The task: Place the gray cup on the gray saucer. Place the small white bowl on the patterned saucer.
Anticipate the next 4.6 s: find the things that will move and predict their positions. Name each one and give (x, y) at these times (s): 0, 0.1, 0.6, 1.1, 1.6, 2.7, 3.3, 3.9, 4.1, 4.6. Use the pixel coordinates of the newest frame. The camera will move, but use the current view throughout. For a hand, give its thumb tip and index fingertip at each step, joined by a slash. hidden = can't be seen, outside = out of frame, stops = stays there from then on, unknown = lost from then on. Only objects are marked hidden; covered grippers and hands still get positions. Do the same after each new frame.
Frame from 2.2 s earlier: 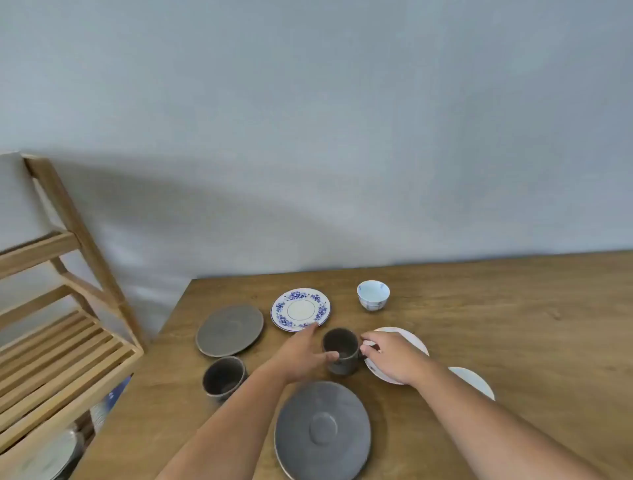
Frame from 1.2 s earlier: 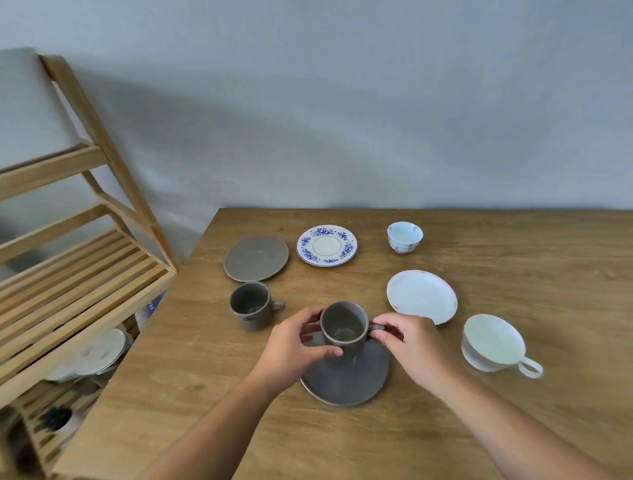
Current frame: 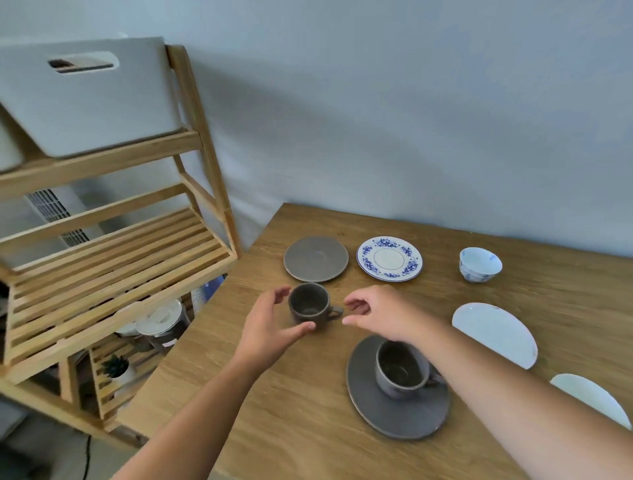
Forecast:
gray cup: (310, 306) (310, 305) (311, 268) (315, 240) stops
small white bowl: (480, 264) (480, 264) (480, 264) (480, 264) (480, 264) (480, 263) (424, 243) (392, 246) stops
left hand: (315, 326)/(292, 285) (315, 330)/(295, 283) (314, 289)/(304, 249) (318, 254)/(310, 226) (318, 259)/(311, 228) (468, 279)/(463, 247) (414, 262)/(414, 234) (382, 261)/(388, 236) (383, 260)/(377, 232) (523, 341)/(527, 289)
right hand: (340, 320)/(341, 300) (335, 320)/(336, 301) (330, 277)/(332, 273) (331, 244)/(332, 242) (331, 247)/(332, 244) (481, 287)/(483, 259) (425, 263)/(427, 238) (393, 265)/(398, 239) (402, 265)/(411, 235) (557, 348)/(571, 304)

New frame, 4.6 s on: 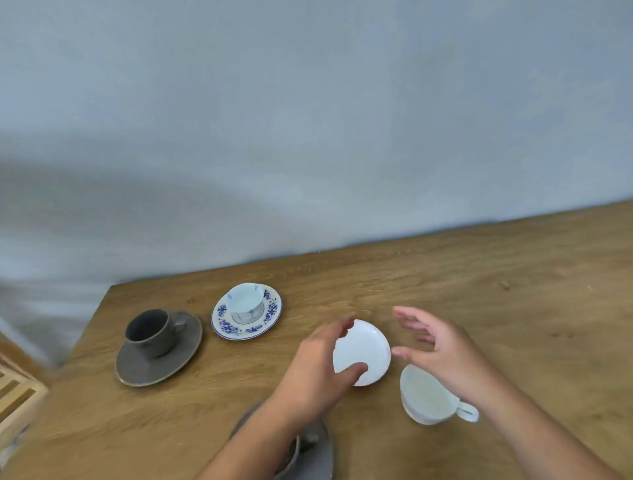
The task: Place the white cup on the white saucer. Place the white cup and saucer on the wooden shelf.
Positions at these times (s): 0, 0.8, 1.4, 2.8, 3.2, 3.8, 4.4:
white cup: (429, 395) (421, 389) (355, 329) (353, 337) (351, 322) (234, 343) outside
white saucer: (360, 352) (360, 352) (360, 352) (360, 352) (352, 343) (240, 377) outside
left hand: (365, 360)/(354, 308) (433, 428)/(410, 366) (365, 356)/(345, 314) (329, 351)/(330, 336) (323, 341)/(322, 327) (200, 388)/(188, 373) outside
right hand: (390, 352)/(388, 307) (456, 418)/(458, 425) (383, 340)/(384, 346) (380, 355)/(380, 345) (380, 340)/(377, 328) (274, 348)/(263, 329) outside

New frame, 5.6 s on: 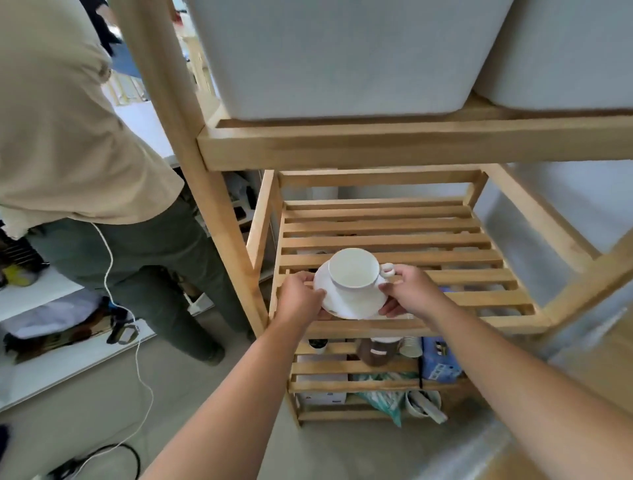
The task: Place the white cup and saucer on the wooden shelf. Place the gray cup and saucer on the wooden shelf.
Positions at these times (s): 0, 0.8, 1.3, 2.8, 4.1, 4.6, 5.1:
white cup: (354, 273) (340, 233) (335, 213) stops
white saucer: (352, 291) (337, 248) (334, 226) stops
left hand: (321, 288)/(316, 272) (310, 245)/(312, 244) (314, 243)/(300, 234) (445, 284)/(432, 269) outside outside outside
right hand: (383, 283)/(377, 272) (362, 243)/(359, 239) (362, 241)/(363, 237) (482, 296)/(483, 285) unknown

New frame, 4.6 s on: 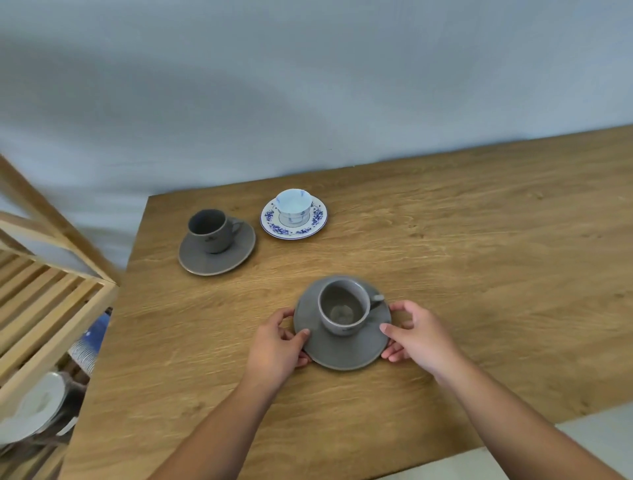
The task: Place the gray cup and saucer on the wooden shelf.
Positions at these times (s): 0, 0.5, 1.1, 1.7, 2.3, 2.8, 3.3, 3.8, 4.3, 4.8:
gray cup: (344, 306) (255, 296) (19, 345) outside outside outside outside stops
gray saucer: (342, 325) (262, 317) (37, 365) outside outside outside outside stops
left hand: (306, 328)/(298, 307) (223, 333)/(213, 316) outside outside outside outside outside outside stops
right hand: (380, 326)/(382, 310) (300, 303)/(300, 291) (83, 338)/(84, 328) (14, 319)/(17, 310) (5, 305)/(4, 301) (5, 321)/(17, 303) outside outside outside outside

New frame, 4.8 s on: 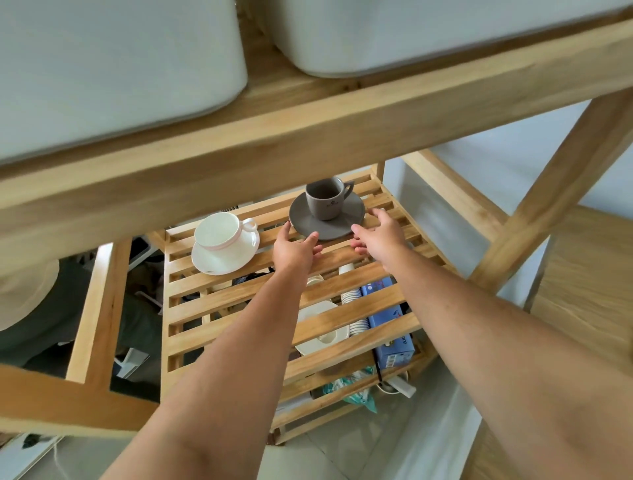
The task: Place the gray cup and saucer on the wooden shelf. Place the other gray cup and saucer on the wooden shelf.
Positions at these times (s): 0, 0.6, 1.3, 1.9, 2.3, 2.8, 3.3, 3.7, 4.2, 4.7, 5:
gray cup: outside outside outside outside (631, 377) (408, 306) (367, 272) (369, 261) stops
gray saucer: outside outside outside outside (552, 368) (396, 317) (365, 289) (366, 279) (370, 278) stops
left hand: (317, 233)/(286, 221) (520, 364)/(502, 331) outside outside/(601, 350) (532, 401)/(497, 360) (359, 346)/(339, 320) (337, 311)/(325, 298) (342, 300)/(330, 290) (347, 297)/(333, 288) (347, 298)/(333, 288) (347, 297)/(327, 288)
right hand: (354, 226)/(370, 209) outside outside outside outside (454, 343)/(458, 310) (407, 298)/(411, 271) (407, 282)/(410, 262) (411, 282)/(412, 265) (412, 283)/(414, 264) (415, 279)/(421, 265)

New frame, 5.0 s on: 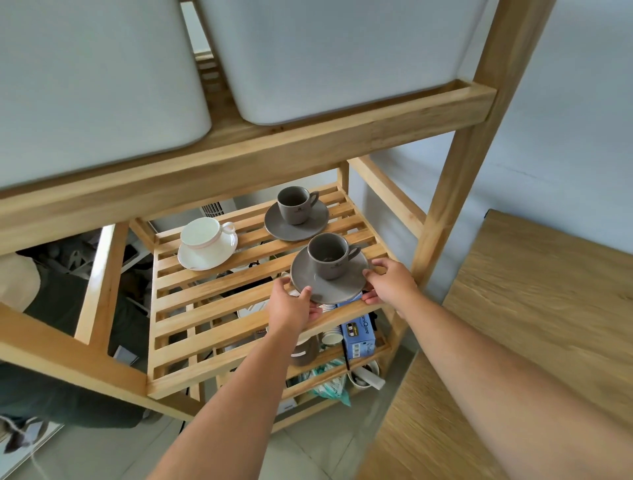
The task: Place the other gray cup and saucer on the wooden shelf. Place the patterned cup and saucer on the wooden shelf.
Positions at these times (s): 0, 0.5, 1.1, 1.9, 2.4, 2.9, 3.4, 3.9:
small white bowl: outside outside outside outside (440, 336) (231, 317) (214, 305) (212, 303)
blue patterned saucer: outside outside outside outside (431, 346) (234, 329) (220, 315) (216, 313)
left hand: (307, 286)/(293, 279) (466, 344)/(461, 330) outside outside/(624, 344) (386, 356)/(372, 328) (205, 347)/(191, 329) (193, 335)/(184, 320) (187, 332)/(177, 319)
right hand: (364, 270)/(371, 260) (536, 359)/(528, 350) outside outside (476, 362)/(477, 334) (274, 328)/(276, 307) (253, 313)/(258, 295) (250, 310)/(255, 292)

